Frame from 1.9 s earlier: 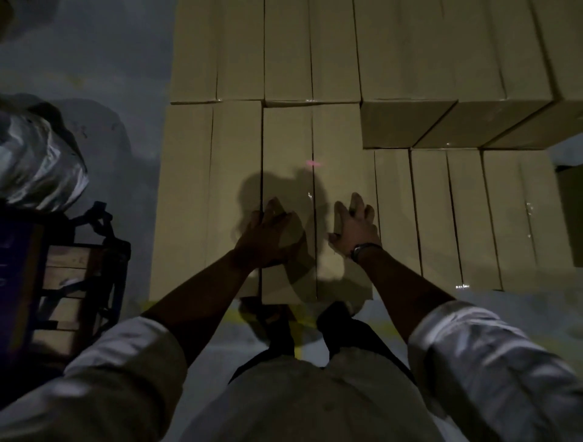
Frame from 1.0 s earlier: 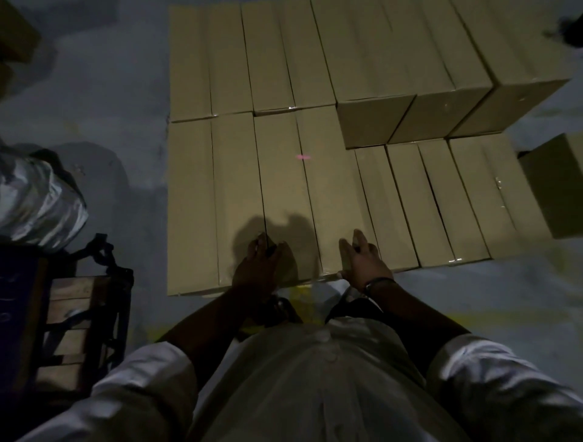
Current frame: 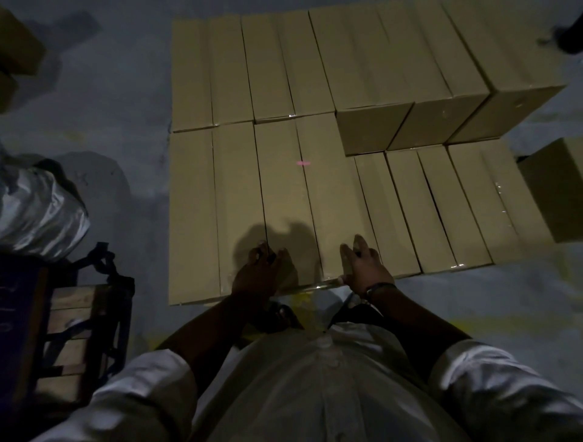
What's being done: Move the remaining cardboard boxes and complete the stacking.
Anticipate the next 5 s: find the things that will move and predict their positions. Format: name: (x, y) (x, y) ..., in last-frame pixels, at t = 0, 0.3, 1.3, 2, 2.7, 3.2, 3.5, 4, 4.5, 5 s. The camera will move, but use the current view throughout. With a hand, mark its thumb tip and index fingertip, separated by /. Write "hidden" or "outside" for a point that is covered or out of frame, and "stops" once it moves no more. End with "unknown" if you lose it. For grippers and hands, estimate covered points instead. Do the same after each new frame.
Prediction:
taped brown cardboard box: (556, 189) (556, 189) (556, 189) (556, 189) (556, 189) (556, 189) (556, 189) (556, 189) outside outside
left hand: (280, 292)/(281, 247) (278, 291)/(281, 248) (328, 267)/(319, 243) outside/(561, 253) outside outside outside outside outside outside
right hand: (343, 279)/(344, 245) (343, 280)/(343, 247) (356, 265)/(368, 239) outside outside outside outside outside outside outside

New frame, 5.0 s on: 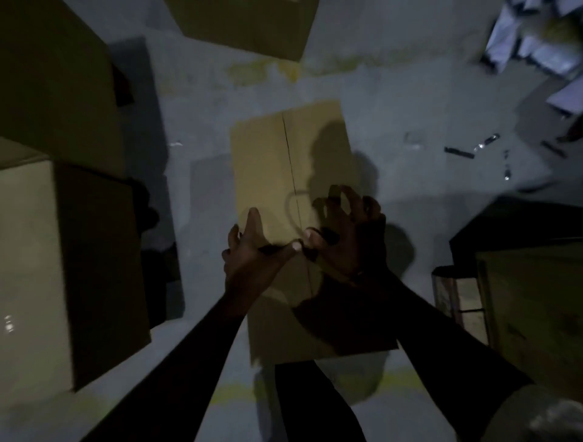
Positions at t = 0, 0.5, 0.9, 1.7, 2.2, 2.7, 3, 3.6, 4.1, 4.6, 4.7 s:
taped brown cardboard box: (302, 232) outside hidden outside outside outside outside outside outside outside outside
right hand: (308, 228)/(325, 198) outside unknown

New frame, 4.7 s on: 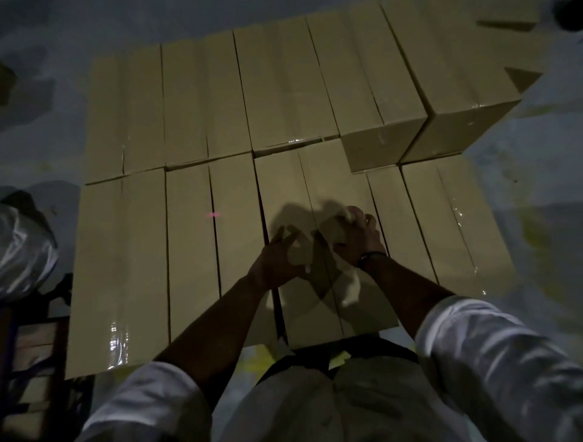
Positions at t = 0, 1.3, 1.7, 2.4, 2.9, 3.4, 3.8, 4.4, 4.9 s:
left hand: (313, 269)/(296, 235) (301, 350)/(296, 291) (298, 352)/(297, 292) (291, 342)/(288, 291) (294, 315)/(280, 261) (290, 312)/(276, 257) (308, 281)/(289, 244) (469, 273)/(450, 254) outside
right hand: (334, 248)/(339, 220) (364, 338)/(360, 289) (363, 335)/(357, 290) (354, 331)/(353, 283) (337, 267)/(357, 234) (334, 257)/(346, 223) (342, 259)/(353, 225) (494, 269)/(512, 241) outside

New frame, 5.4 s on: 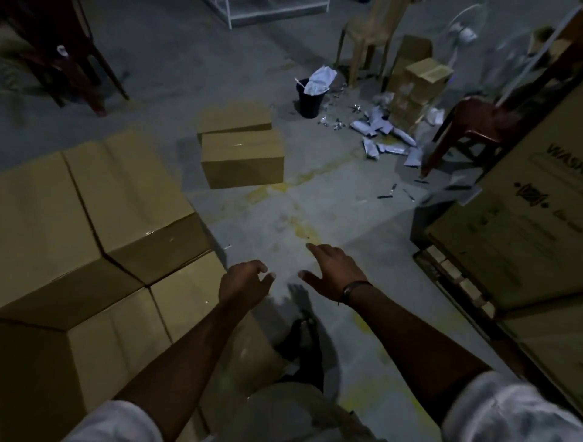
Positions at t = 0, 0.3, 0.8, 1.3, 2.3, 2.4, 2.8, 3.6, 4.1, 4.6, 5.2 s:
taped brown cardboard box: (242, 156) (242, 156) (242, 156) (242, 156) (242, 156) (242, 156) (238, 138) (233, 62) (245, 107) (213, 172) (171, 251)
left hand: (276, 272)/(265, 270) (293, 208)/(281, 214) (291, 140)/(283, 148) (283, 102)/(270, 111) (245, 113)/(237, 125) (243, 123)/(235, 136) (244, 139)/(232, 150) (236, 51)/(220, 57) (262, 60)/(260, 66) (219, 113)/(216, 128) (196, 223)/(133, 275)
right hand: (300, 270)/(310, 240) (319, 202)/(323, 183) (308, 126)/(303, 114) (300, 87)/(290, 77) (247, 102)/(239, 105) (243, 113)/(235, 116) (240, 134)/(230, 133) (224, 50)/(205, 52) (238, 64)/(211, 67) (190, 125)/(159, 134) (142, 216)/(108, 219)

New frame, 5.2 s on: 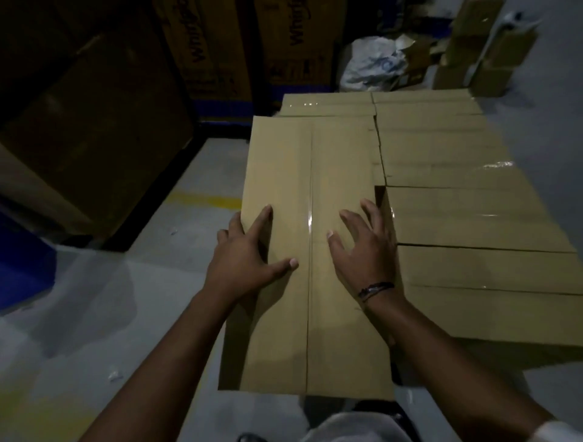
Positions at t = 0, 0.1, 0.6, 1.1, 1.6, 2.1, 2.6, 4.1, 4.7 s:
taped brown cardboard box: (310, 251) (297, 245) (258, 221) (249, 183) (255, 185) (258, 168) (275, 183) (272, 176) (278, 171)
left hand: (297, 259)/(268, 201) (282, 252)/(259, 190) (241, 217)/(245, 168) (232, 180)/(251, 146) (244, 179)/(272, 161) (250, 166)/(282, 156) (265, 185)/(299, 176) (244, 186)/(264, 187) (255, 182)/(269, 186)
right hand: (333, 233)/(341, 214) (321, 228)/(333, 209) (285, 211)/(304, 199) (276, 183)/(292, 181) (277, 195)/(292, 200) (270, 185)/(285, 192) (283, 203)/(300, 215) (236, 217)/(254, 219) (245, 215)/(262, 218)

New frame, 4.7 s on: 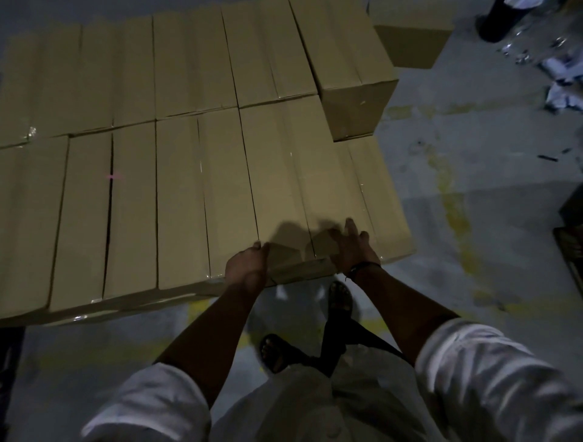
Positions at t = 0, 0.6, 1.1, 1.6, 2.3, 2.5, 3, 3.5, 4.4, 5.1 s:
taped brown cardboard box: (297, 182) (300, 182) (300, 182) (300, 183) (300, 185) (299, 183) (284, 153) stops
left hand: (266, 265)/(269, 242) (259, 256)/(268, 239) (262, 258)/(267, 241) (262, 255)/(270, 240) (268, 260)/(272, 245) (267, 256)/(272, 244) (283, 256)/(289, 242) (427, 188)/(429, 162) (564, 87)/(550, 73) outside
right hand: (334, 256)/(330, 231) (338, 256)/(328, 231) (336, 255)/(328, 231) (333, 249)/(330, 231) (335, 252)/(332, 233) (341, 253)/(332, 232) (345, 253)/(357, 220) (447, 197)/(475, 163) outside outside

